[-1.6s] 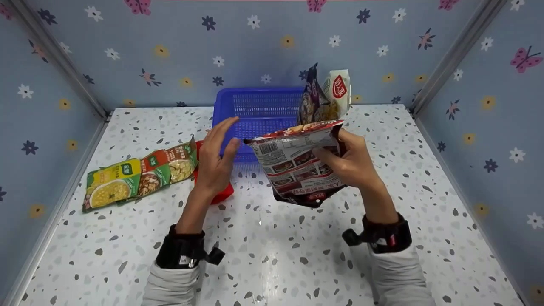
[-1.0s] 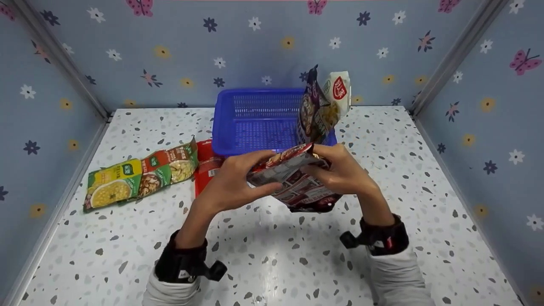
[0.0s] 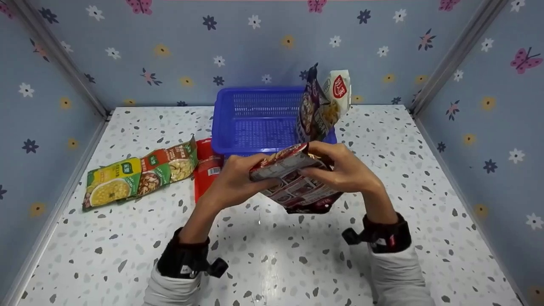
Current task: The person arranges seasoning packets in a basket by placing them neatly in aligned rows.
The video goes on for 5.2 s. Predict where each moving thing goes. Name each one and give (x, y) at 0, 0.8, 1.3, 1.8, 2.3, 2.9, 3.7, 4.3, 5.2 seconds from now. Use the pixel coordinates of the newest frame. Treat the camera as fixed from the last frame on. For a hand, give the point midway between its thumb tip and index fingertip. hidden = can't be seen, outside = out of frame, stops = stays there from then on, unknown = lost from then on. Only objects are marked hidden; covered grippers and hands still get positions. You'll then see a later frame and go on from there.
black and dark red seasoning packet: (298, 180) (283, 135) (274, 122) (281, 125) (290, 122) (302, 127) (291, 148) (290, 149) (283, 142)
left hand: (272, 171) (247, 138) (244, 139) (252, 144) (259, 143) (241, 128) (273, 162) (275, 163) (269, 155)
right hand: (294, 160) (327, 126) (303, 136) (296, 137) (307, 129) (314, 125) (302, 141) (303, 141) (303, 131)

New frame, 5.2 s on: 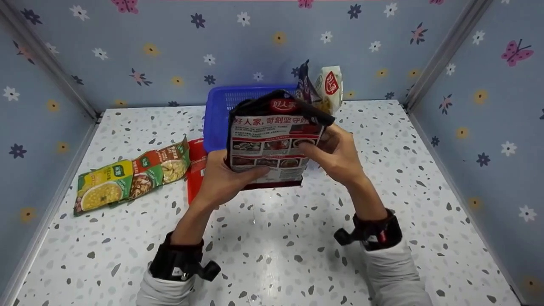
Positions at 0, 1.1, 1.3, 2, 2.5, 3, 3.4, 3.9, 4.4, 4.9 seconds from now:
black and dark red seasoning packet: (274, 141) (253, 115) (268, 124) (276, 131) (277, 130) (298, 118) (332, 105) (338, 101) (333, 100) (305, 90)
left hand: (260, 155) (228, 130) (237, 135) (252, 144) (255, 144) (272, 155) (246, 141) (237, 145) stops
right hand: (294, 130) (254, 137) (252, 140) (273, 133) (280, 133) (302, 120) (336, 108) (342, 105) (334, 103) (302, 90)

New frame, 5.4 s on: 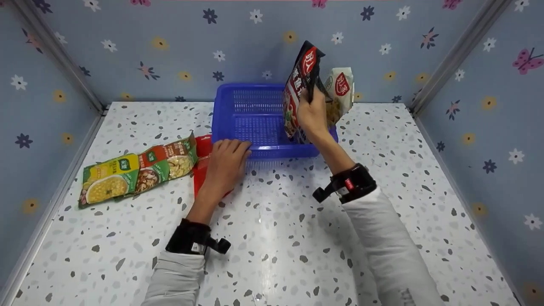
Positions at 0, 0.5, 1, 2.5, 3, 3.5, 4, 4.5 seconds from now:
black and dark red seasoning packet: (300, 92) (295, 101) (292, 107) (294, 106) (296, 106) stops
right hand: (295, 84) (289, 92) (286, 102) (285, 102) (294, 94) (296, 98) (300, 115) (270, 145)

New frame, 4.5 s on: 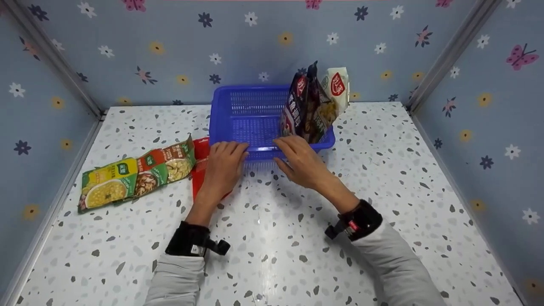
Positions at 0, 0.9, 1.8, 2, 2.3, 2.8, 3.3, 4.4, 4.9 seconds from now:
bright red stand-up pouch: (200, 170) (200, 170) (200, 170) (214, 172) (213, 173) (210, 180) (201, 192) (200, 163) (250, 133)
left hand: (243, 145) (242, 145) (195, 161) (196, 169) (199, 168) (196, 176) (189, 188) (192, 166) (242, 140)

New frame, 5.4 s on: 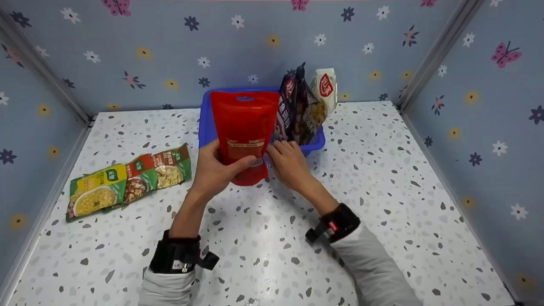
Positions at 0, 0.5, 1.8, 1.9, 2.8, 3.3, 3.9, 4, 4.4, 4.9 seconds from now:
bright red stand-up pouch: (246, 137) (248, 139) (262, 139) (266, 142) (267, 143) (280, 135) (308, 119) stops
left hand: (244, 143) (246, 144) (250, 139) (255, 142) (255, 144) (266, 152) (237, 139) (236, 141) (233, 146) (233, 148)
right hand: (259, 149) (263, 137) (269, 136) (273, 134) (278, 133) (288, 128) (320, 113) stops

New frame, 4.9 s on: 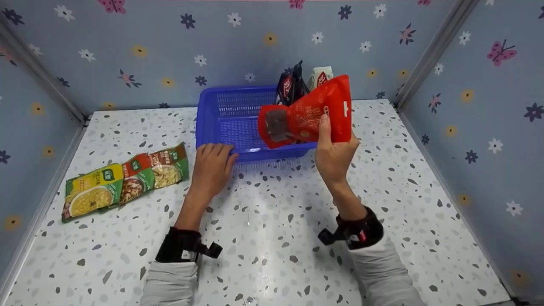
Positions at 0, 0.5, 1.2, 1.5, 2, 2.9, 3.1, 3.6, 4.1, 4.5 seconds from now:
bright red stand-up pouch: (307, 117) (301, 117) (275, 92) (265, 89) (260, 93) (259, 101) stops
right hand: (319, 111) (312, 113) (279, 77) (265, 71) (256, 74) (253, 84) (252, 83) (253, 82) (252, 76) (250, 76)

